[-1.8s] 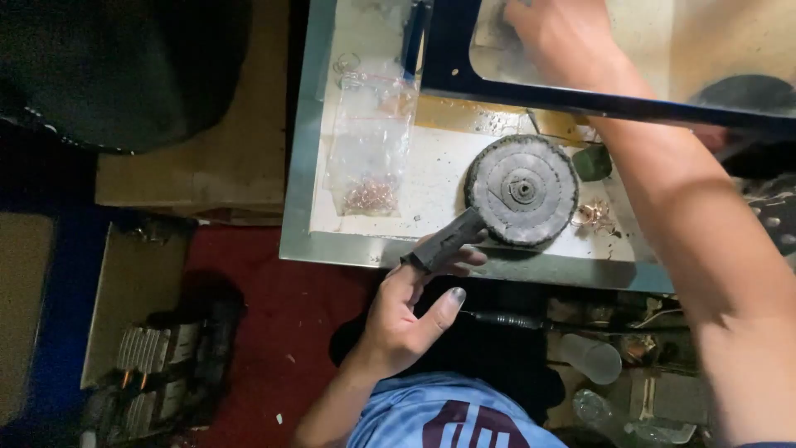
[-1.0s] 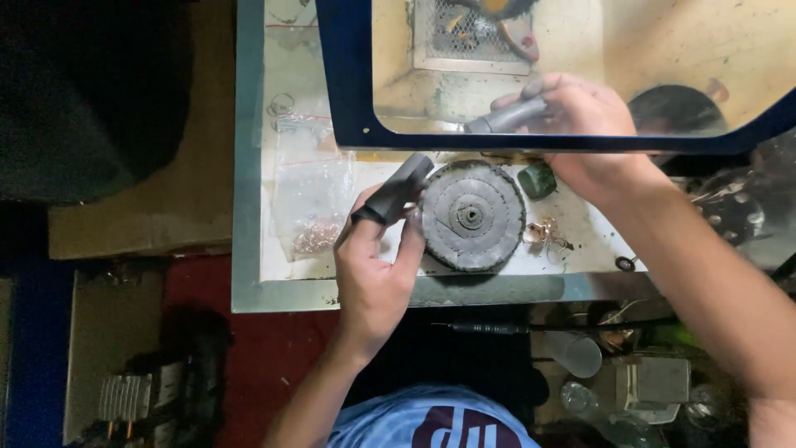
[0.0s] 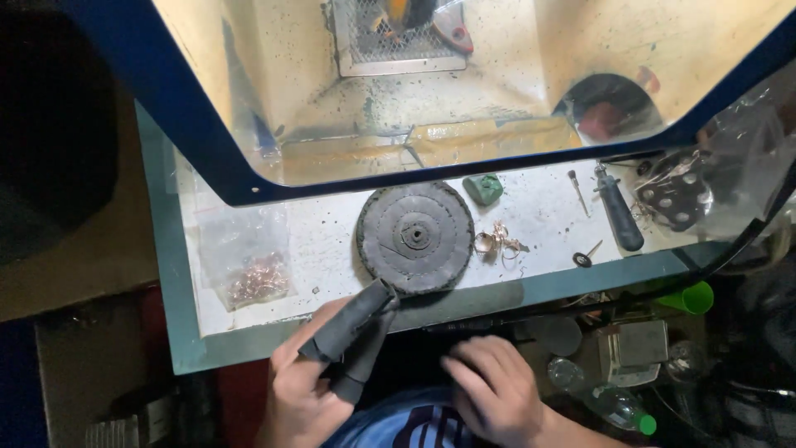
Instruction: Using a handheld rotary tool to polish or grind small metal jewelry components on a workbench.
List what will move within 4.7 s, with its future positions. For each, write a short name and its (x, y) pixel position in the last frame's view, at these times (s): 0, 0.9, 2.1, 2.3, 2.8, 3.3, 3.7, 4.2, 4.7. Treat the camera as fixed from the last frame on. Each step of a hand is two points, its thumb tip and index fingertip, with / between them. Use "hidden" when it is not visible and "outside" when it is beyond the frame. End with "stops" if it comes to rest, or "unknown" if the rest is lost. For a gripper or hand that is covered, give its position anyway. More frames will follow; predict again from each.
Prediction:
handheld rotary tool: (470, 326) (564, 305) (541, 244) (555, 247) (562, 262) (501, 269) (529, 229) (543, 227) (451, 211)
green polishing compound block: (483, 189) (483, 189) (483, 189) (483, 189) (483, 189) (483, 189) (483, 189) (419, 217) (411, 213)
rose-gold square-faced ring: hidden hidden hidden hidden (493, 252) (425, 272) (427, 269) (427, 269) (428, 281)
round gray buffing wheel: (415, 236) (415, 236) (415, 236) (415, 236) (412, 221) (414, 220) (415, 220) (415, 223) (407, 234)
dark gray finger sleeve: (352, 321) (379, 297) (397, 292) (391, 297) (414, 277) (412, 261) (416, 256) (412, 258) (413, 272)
dark gray finger sleeve: (364, 355) (399, 324) (417, 324) (410, 326) (433, 317) (430, 294) (431, 291) (431, 290) (426, 306)
left hand: (386, 329)/(375, 296) (415, 306)/(375, 266) (431, 303)/(391, 271) (420, 308)/(390, 274) (450, 300)/(421, 270) (379, 284)/(403, 290) (374, 296)/(389, 316) (407, 278)/(410, 284) (386, 302)/(407, 292)
right hand: (461, 385)/(446, 361) (540, 295)/(555, 284) (517, 246)/(531, 248) (531, 243)/(547, 244) (518, 259)/(529, 252) (470, 281)/(484, 250) (527, 242)/(539, 210) (540, 237)/(556, 201) (429, 234)/(437, 192)

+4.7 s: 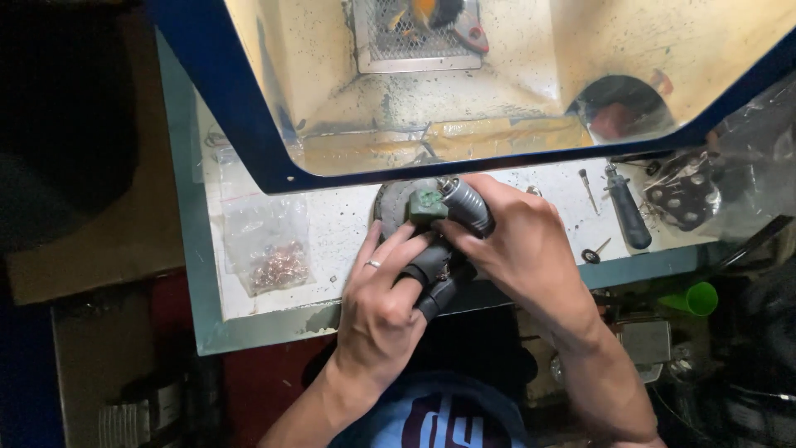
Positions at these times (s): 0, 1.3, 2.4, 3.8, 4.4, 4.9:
handheld rotary tool: (466, 205) (536, 193) (512, 262) (491, 252) stops
green polishing compound block: (427, 207) (499, 164) stops
rose-gold square-faced ring: (444, 271) (446, 232) stops
round gray buffing wheel: (423, 227) (436, 182) stops
dark gray finger sleeve: (429, 263) (434, 217) (443, 217) stops
dark gray finger sleeve: (442, 295) (452, 252) (441, 253) stops
left hand: (402, 291)/(423, 281) (401, 254)/(422, 270) (390, 248)/(409, 246) (392, 245)/(424, 241) (392, 233)/(435, 236) (378, 232)/(418, 245)
right hand: (446, 227)/(455, 187) (533, 209)/(551, 177) (507, 279)/(505, 232) (483, 268)/(485, 225) (487, 273)/(485, 222) (489, 276)/(483, 223)

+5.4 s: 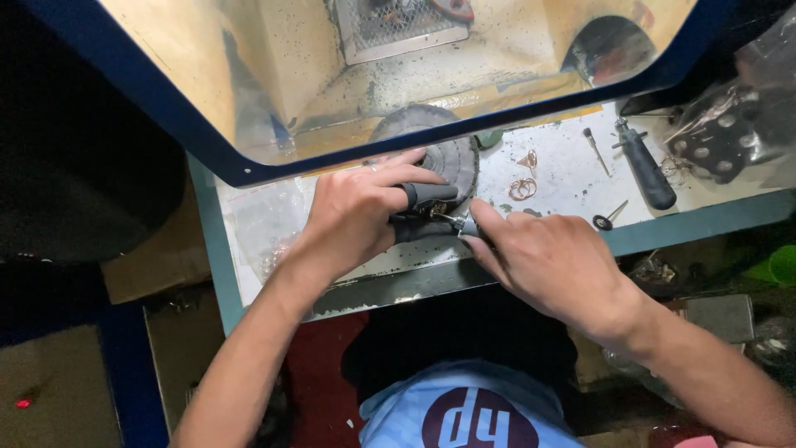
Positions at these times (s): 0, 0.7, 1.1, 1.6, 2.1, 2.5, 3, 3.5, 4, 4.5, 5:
handheld rotary tool: (473, 228) (476, 234) (480, 237) (523, 232) (475, 212) (470, 214) (472, 206) (471, 212) (519, 171) (510, 162) (525, 223)
rose-gold square-faced ring: (437, 209) (432, 215) (432, 218) (432, 222) (431, 227) (424, 235) (427, 201) (435, 205) (429, 206) stops
dark gray finger sleeve: (430, 194) (429, 200) (429, 201) (428, 204) (407, 216) (404, 221) (387, 197) (424, 188) stops
dark gray finger sleeve: (423, 229) (417, 231) (418, 232) (425, 241) (410, 259) (407, 262) (411, 249) (428, 234) stops
left hand: (372, 212)/(410, 218) (373, 214)/(390, 241) (367, 222)/(382, 236) (372, 236)/(385, 246) (377, 244)/(401, 258) (399, 246)/(410, 253) (375, 252)/(388, 249) (395, 228)/(411, 230) (377, 221)/(420, 217) (382, 221)/(409, 231) (380, 222)/(375, 239)
right hand: (468, 242)/(488, 224) (468, 251)/(484, 218) (473, 256)/(489, 218) (488, 252)/(532, 231) (442, 219)/(463, 210) (432, 224)/(455, 219) (442, 204)/(472, 210) (441, 216)/(472, 219) (515, 187)/(531, 143) (509, 182)/(524, 130) (519, 232)/(515, 187)

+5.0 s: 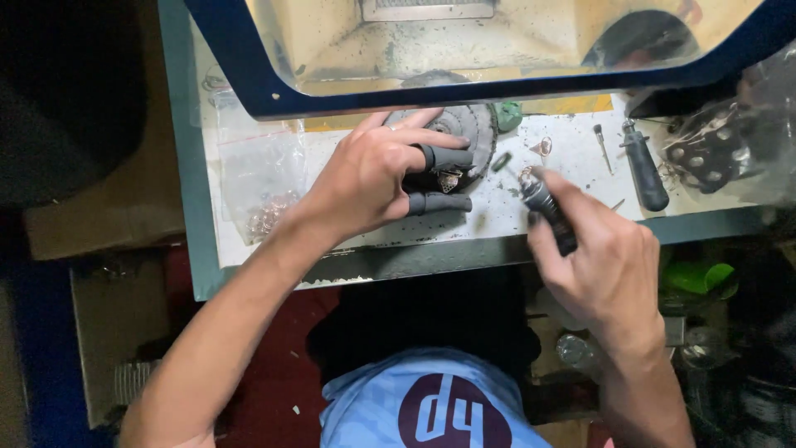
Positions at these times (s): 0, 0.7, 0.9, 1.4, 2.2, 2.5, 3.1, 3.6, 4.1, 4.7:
handheld rotary tool: (545, 207) (487, 214) (486, 216) (481, 221) (486, 215) (487, 215) (485, 216) (487, 218) (481, 217) (480, 215)
left hand: (391, 190)/(390, 205) (454, 204)/(460, 183) (454, 204)/(460, 183) (460, 213)/(451, 191) (459, 216)/(457, 191) (456, 212)/(462, 188) (450, 204)/(452, 193) (444, 199)/(458, 187) stops
right hand: (538, 214)/(538, 170) (482, 231)/(485, 183) (482, 233)/(488, 185) (475, 237)/(488, 191) (483, 234)/(486, 186) (487, 233)/(487, 188) (484, 232)/(483, 186) (488, 232)/(487, 191) (478, 235)/(484, 191) (479, 231)/(484, 189)

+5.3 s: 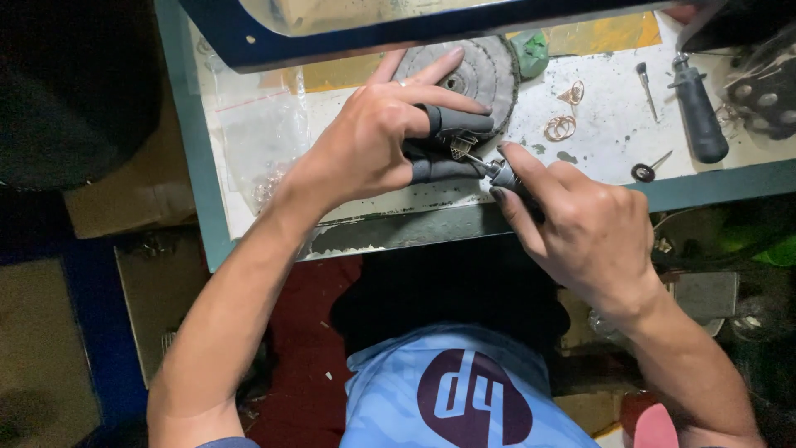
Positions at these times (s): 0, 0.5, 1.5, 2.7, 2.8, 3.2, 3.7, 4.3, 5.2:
handheld rotary tool: (507, 177) (505, 176) (499, 173) (504, 171) (504, 171) (508, 173) (501, 172) (505, 176) (565, 172)
rose-gold square-faced ring: (461, 147) (460, 145) (460, 145) (462, 145) (462, 144) (462, 146) (462, 144) (462, 145) (463, 117)
dark gray finger sleeve: (458, 122) (458, 120) (457, 119) (459, 120) (459, 120) (460, 119) (458, 119) (459, 119) (447, 87)
left hand: (447, 151)/(473, 138) (432, 148)/(464, 143) (430, 150)/(457, 144) (435, 153)/(455, 148) (436, 151)/(462, 144) (430, 152)/(453, 152) (452, 156)/(468, 140) (444, 151)/(456, 148) (422, 140)/(438, 109)
right hand: (505, 193)/(508, 148) (497, 193)/(511, 146) (500, 193)/(505, 142) (504, 190)/(506, 141) (503, 189)/(505, 141) (506, 191)/(512, 142) (497, 193)/(505, 141) (500, 199)/(513, 150) (549, 179)/(565, 128)

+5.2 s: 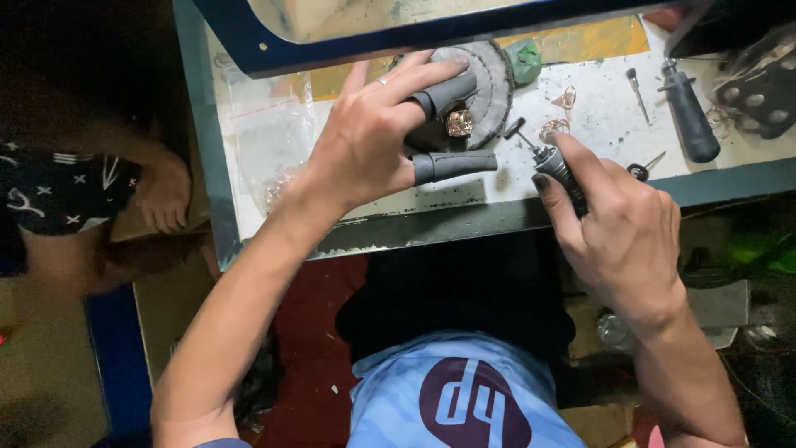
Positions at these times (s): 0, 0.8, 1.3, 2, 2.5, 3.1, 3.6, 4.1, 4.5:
handheld rotary tool: (557, 172) (572, 99) (567, 96) (623, 193) (657, 185) (670, 179) (707, 165) (707, 119) (620, 167)
rose-gold square-faced ring: (459, 122) (451, 136) stops
dark gray finger sleeve: (444, 95) (438, 116) (441, 115) (470, 219) (579, 201) (597, 199) (633, 182) (637, 121) (633, 114)
dark gray finger sleeve: (453, 165) (446, 162) (447, 161) (487, 242) (586, 238) (590, 238) (618, 222) (611, 156) (582, 157)
left hand: (421, 145)/(436, 115) (401, 146)/(402, 172) (400, 141)/(407, 170) (482, 231)/(450, 189) (578, 215)/(560, 161) (555, 247)/(577, 221) (567, 219)/(581, 190) (452, 150)/(456, 127) (455, 153)/(454, 122)
right hand: (542, 179)/(556, 130) (559, 109)/(587, 58) (554, 111)/(582, 57) (575, 196)/(603, 134) (599, 203)/(598, 177) (620, 210)/(617, 178) (640, 190)/(651, 163) (646, 120)/(682, 96) (599, 187)/(634, 141)

